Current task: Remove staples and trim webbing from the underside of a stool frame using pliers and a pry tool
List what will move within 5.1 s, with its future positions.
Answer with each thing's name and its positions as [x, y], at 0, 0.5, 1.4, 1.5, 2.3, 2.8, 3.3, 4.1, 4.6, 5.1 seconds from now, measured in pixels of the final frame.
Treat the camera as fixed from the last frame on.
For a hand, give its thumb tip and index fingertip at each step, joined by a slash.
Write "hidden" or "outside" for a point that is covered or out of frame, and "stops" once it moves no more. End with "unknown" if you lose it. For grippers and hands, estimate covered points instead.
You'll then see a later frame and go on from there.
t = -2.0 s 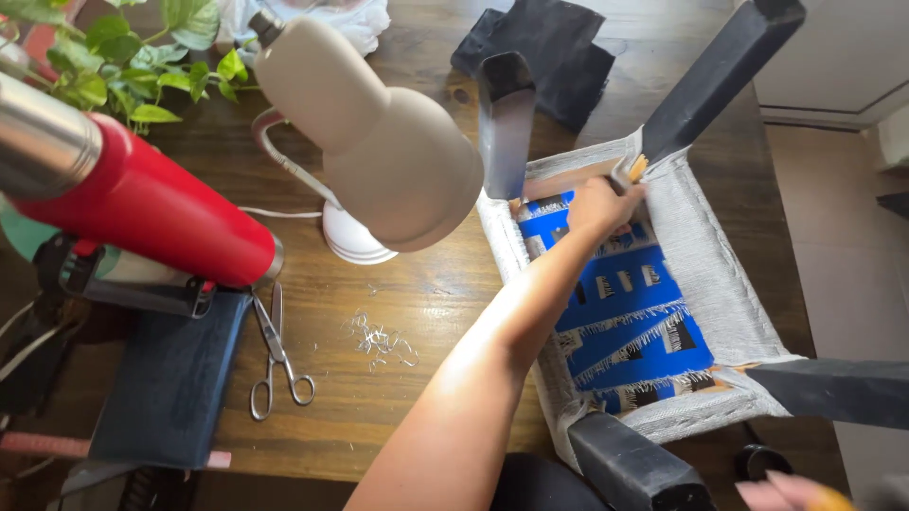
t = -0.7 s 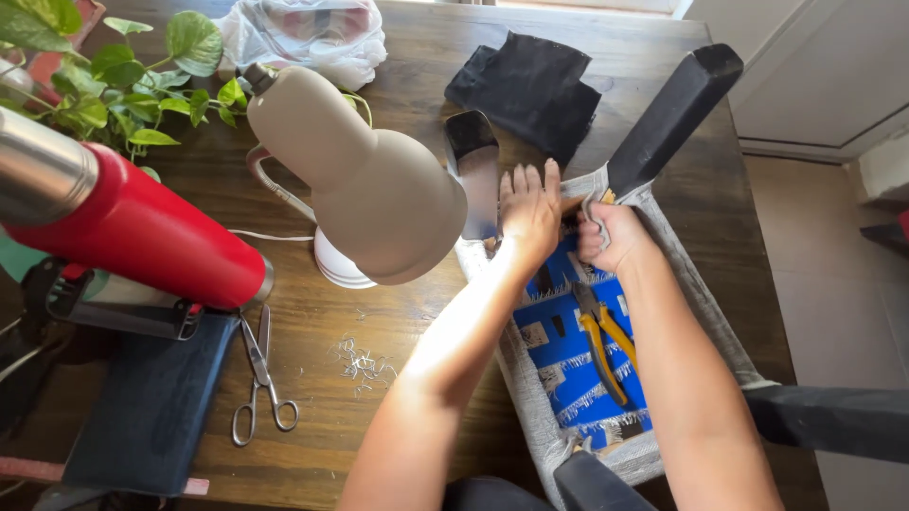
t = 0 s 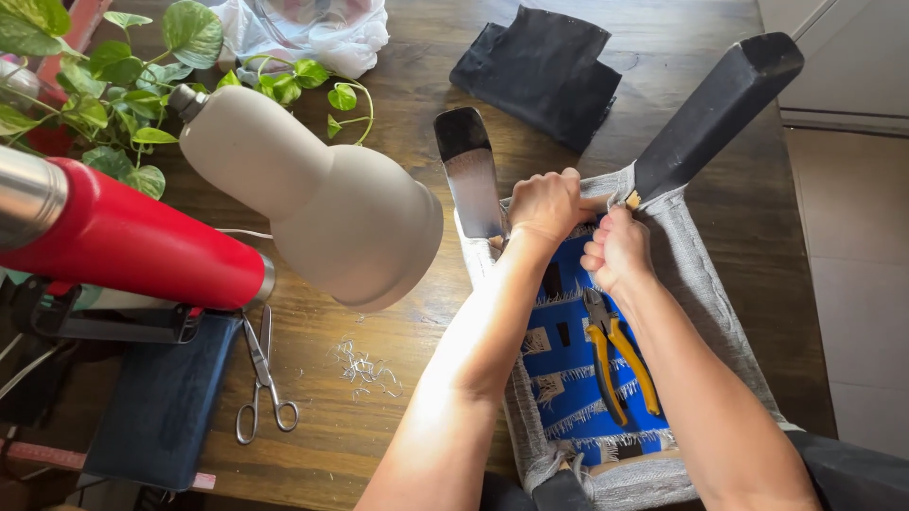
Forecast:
yellow-handled cutting pliers: [611, 343] [611, 343] [606, 344] [634, 327] [638, 259] [630, 258] [623, 264] [622, 268] [632, 285] [626, 291]
grey fabric strip: [614, 203] [616, 243] [614, 207] [608, 210] [603, 214] [600, 216] [608, 195] [605, 224] [605, 224] [606, 162]
left hand: [591, 216]/[562, 193] [612, 220]/[572, 191] [653, 250]/[599, 226] [613, 247]/[590, 236] [597, 239]/[597, 238] [597, 242]/[597, 242] [577, 225]/[591, 181] [566, 203]/[564, 199] [604, 231]/[589, 179] [617, 168]/[617, 154]
right hand: [611, 204]/[612, 232] [615, 278]/[624, 276] [576, 349]/[602, 347] [605, 331]/[618, 320] [643, 261]/[643, 252] [607, 259]/[623, 254] [585, 252]/[593, 255] [594, 279]/[601, 277] [612, 302]/[605, 295] [606, 293]/[604, 273]

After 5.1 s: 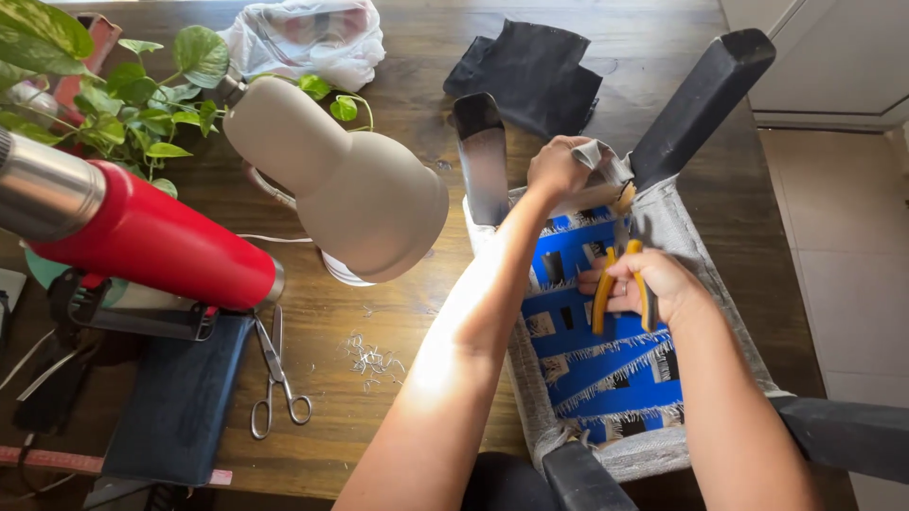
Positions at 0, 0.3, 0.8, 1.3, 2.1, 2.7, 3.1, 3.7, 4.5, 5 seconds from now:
upholstered stool with black legs and blue webbing: [608, 319] [611, 313] [609, 314] [613, 315] [615, 318] [608, 312] [603, 311] [599, 301] [604, 306] [611, 309]
yellow-handled cutting pliers: [622, 273] [630, 239] [638, 249] [652, 243] [619, 233] [634, 261] [647, 255] [656, 251] [628, 243] [638, 250]
grey fabric strip: [596, 156] [594, 154] [598, 205] [613, 217] [600, 185] [593, 140] [594, 144] [608, 145] [611, 173] [611, 186]
left hand: [606, 159]/[606, 145] [599, 157]/[597, 142] [601, 194]/[610, 189] [595, 220]/[604, 219] [592, 205]/[567, 191] [587, 147]/[580, 149] [583, 149]/[576, 156] [602, 158]/[590, 155] [603, 184]/[590, 180] [611, 188]/[596, 179]
right hand: [603, 270]/[600, 255] [609, 240]/[605, 241] [620, 257]/[617, 250] [630, 251]/[636, 238] [591, 216]/[596, 223] [614, 252]/[600, 250] [627, 244]/[633, 242] [627, 255]/[665, 239] [600, 214]/[613, 231] [611, 231]/[620, 233]

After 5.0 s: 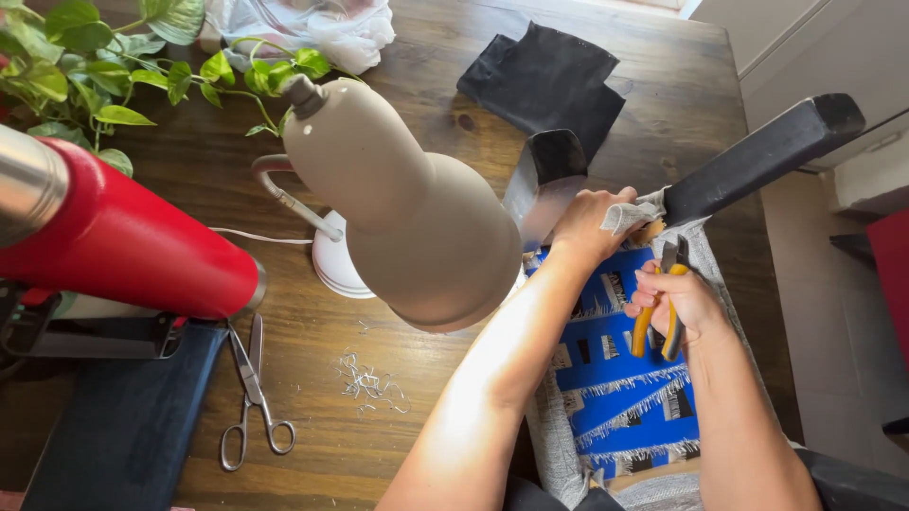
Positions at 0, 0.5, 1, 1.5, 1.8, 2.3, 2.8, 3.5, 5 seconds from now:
yellow-handled cutting pliers: [665, 291] [663, 293] [671, 293] [666, 298] [661, 292] [672, 299] [668, 298] [665, 301] [629, 339]
grey fabric strip: [628, 216] [632, 215] [630, 214] [635, 216] [634, 215] [635, 225] [638, 217] [638, 224] [638, 167]
left hand: [639, 222]/[622, 210] [643, 220]/[625, 211] [646, 221]/[624, 213] [639, 224]/[624, 213] [640, 224]/[627, 211] [641, 227]/[631, 212] [644, 221]/[631, 211] [636, 219]/[630, 210] [643, 158]/[637, 168]
right hand: [637, 268]/[646, 272] [641, 280]/[639, 272] [650, 290]/[655, 288] [636, 264]/[648, 280] [626, 275]/[644, 278] [645, 281]/[654, 274] [642, 288]/[645, 279] [642, 258]/[658, 276] [619, 337]/[605, 308]

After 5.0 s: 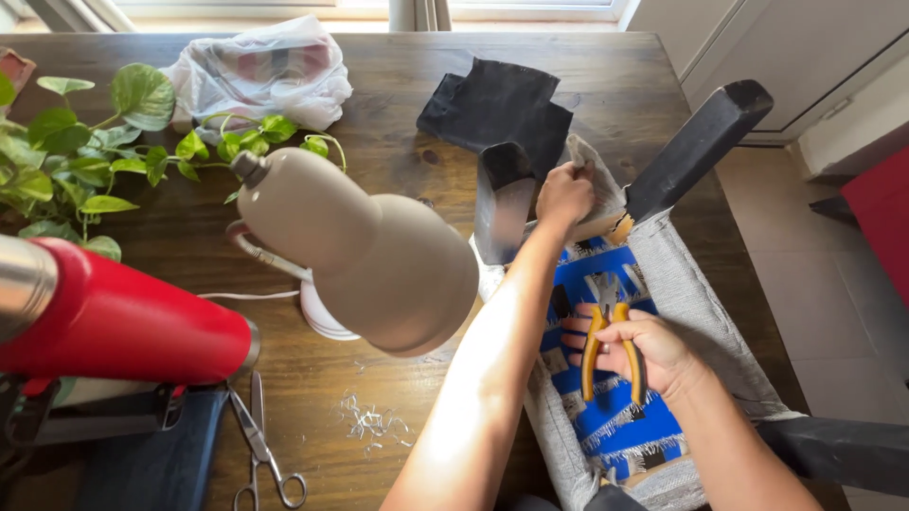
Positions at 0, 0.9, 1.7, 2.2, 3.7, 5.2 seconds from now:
upholstered stool with black legs and blue webbing: [632, 348] [622, 333] [621, 332] [621, 330] [622, 333] [654, 331]
yellow-handled cutting pliers: [609, 334] [671, 248] [610, 253] [608, 248] [601, 242] [597, 357]
grey fabric strip: [591, 170] [595, 180] [580, 174] [579, 175] [553, 160] [785, 84]
left hand: [593, 162]/[592, 172] [588, 183]/[575, 201] [589, 218]/[575, 206] [595, 182]/[584, 189] [572, 160]/[573, 177] [813, 79]/[771, 86]
right hand: [599, 333]/[583, 307] [668, 256]/[661, 260] [583, 242]/[585, 243] [588, 249]/[599, 246] [593, 226]/[565, 229] [582, 366]/[572, 363]

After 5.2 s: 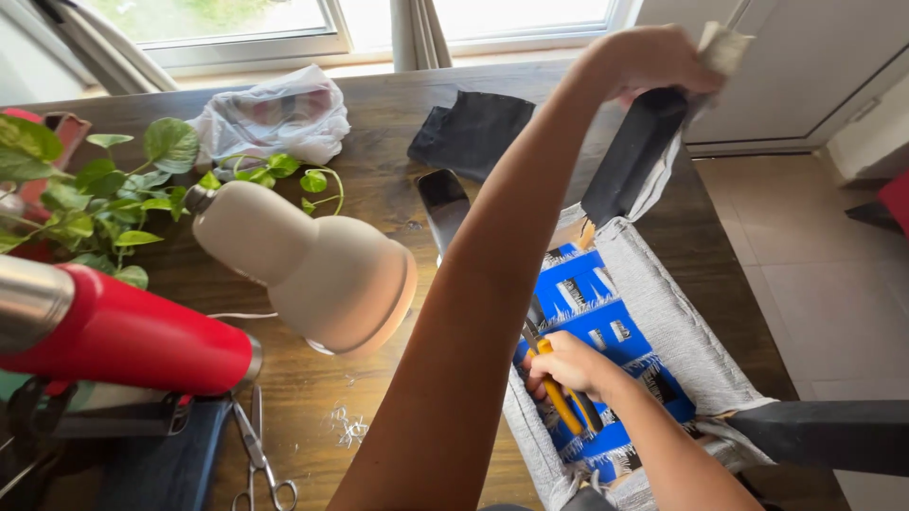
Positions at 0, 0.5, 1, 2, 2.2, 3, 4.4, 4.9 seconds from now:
yellow-handled cutting pliers: [551, 366] [614, 365] [640, 321] [682, 251] [677, 239] [668, 233] [685, 242] [708, 248]
grey fabric strip: [699, 99] [561, 222] [591, 251] [608, 253] [606, 252] [603, 249] [590, 247] [593, 246]
left hand: [719, 94]/[690, 102] [587, 224]/[572, 221] [580, 257]/[576, 264] [606, 273]/[607, 255] [600, 271]/[608, 255] [604, 280]/[613, 259] [568, 273]/[584, 262] [568, 278]/[589, 262]
right hand: [536, 375]/[527, 373] [610, 393]/[585, 372] unknown

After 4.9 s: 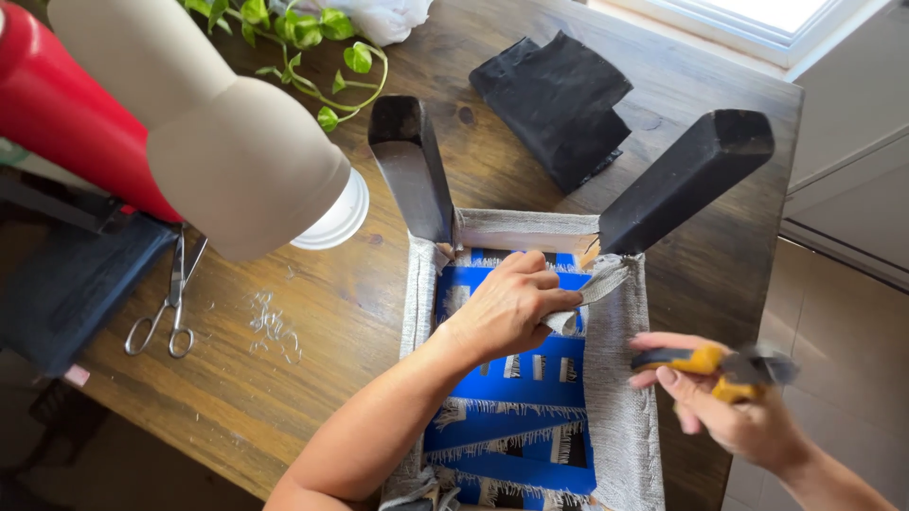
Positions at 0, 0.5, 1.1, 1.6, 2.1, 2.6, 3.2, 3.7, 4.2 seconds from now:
yellow-handled cutting pliers: [717, 369] [688, 335] [670, 318] [653, 327] [678, 347] [706, 337] [656, 357] [681, 297] [603, 265]
grey fabric strip: [591, 291] [588, 290] [596, 301] [585, 310] [567, 296] [591, 318] [594, 284] [600, 281] [603, 282]
left hand: [544, 309]/[576, 305] [575, 296]/[582, 284] [576, 326]/[596, 314] [548, 339]/[551, 343] [521, 316]/[516, 298] [624, 271]/[596, 288] [606, 285]/[598, 295] [604, 280]/[612, 278] [608, 282]/[613, 292]
right hand: [666, 378]/[642, 343] [703, 374]/[671, 392] [654, 294]/[632, 355] [615, 325]/[663, 356] [654, 354]/[650, 381] [717, 362]/[708, 369] [659, 376]/[668, 385] [696, 338]/[677, 328] [625, 299]/[657, 286]

